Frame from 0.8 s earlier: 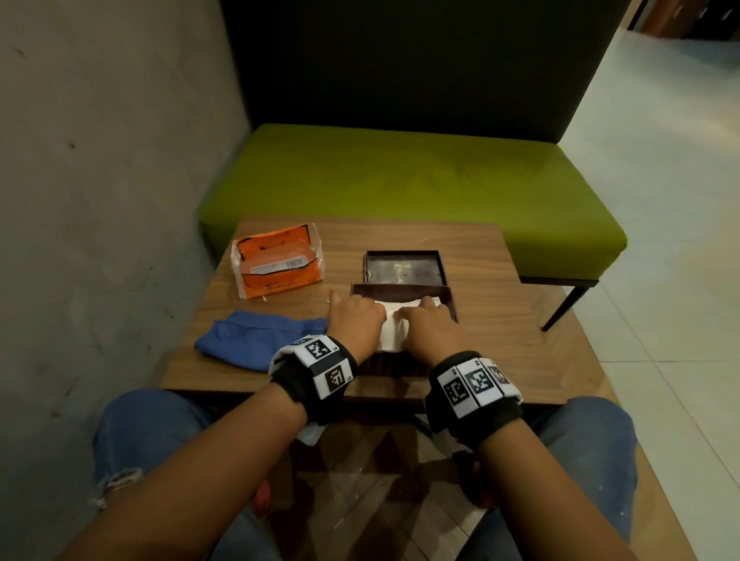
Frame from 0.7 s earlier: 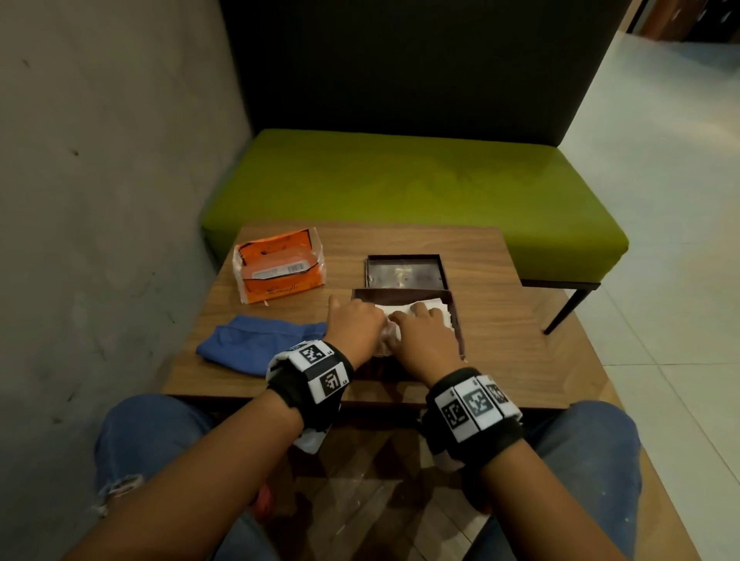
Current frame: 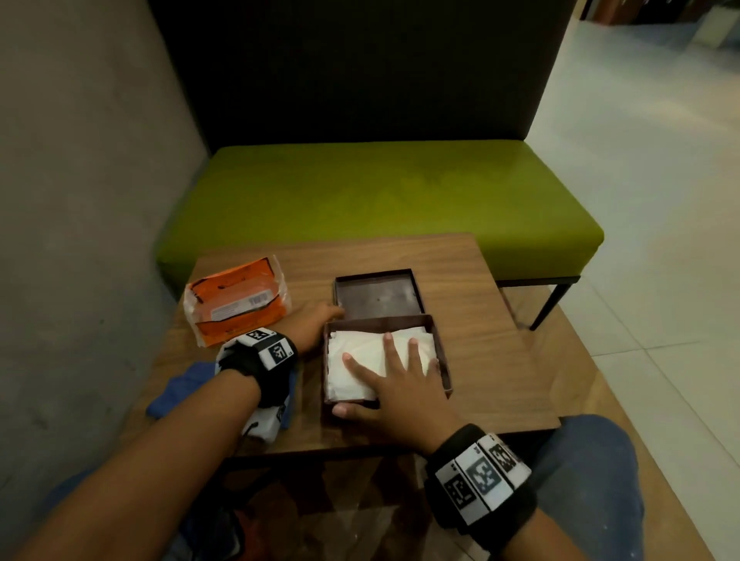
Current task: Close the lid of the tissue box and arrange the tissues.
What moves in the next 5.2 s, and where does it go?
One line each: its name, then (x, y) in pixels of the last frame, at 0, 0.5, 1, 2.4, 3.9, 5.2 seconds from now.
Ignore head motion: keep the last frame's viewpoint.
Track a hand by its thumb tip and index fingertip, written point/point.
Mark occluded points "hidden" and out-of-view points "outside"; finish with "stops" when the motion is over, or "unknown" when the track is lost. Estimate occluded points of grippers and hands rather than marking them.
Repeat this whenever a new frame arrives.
brown woven tissue box: (385, 368) (385, 368) (385, 368) (385, 368) (379, 343) (373, 347)
dark brown plastic lid: (378, 295) (329, 238) (377, 320) (384, 338) hidden hidden
stack of white tissues: (379, 361) (374, 380) (374, 380) hidden (377, 327) (381, 326)
left hand: (336, 325)/(346, 325) (312, 256)/(303, 244) (316, 275)/(320, 290) (378, 330)/(371, 296) (345, 378)/(347, 321) (386, 320)/(383, 307)
right hand: (335, 411)/(346, 354) (386, 334)/(405, 291) (422, 288)/(418, 292) (387, 330)/(400, 298) (409, 375)/(436, 333) (361, 349)/(406, 288)

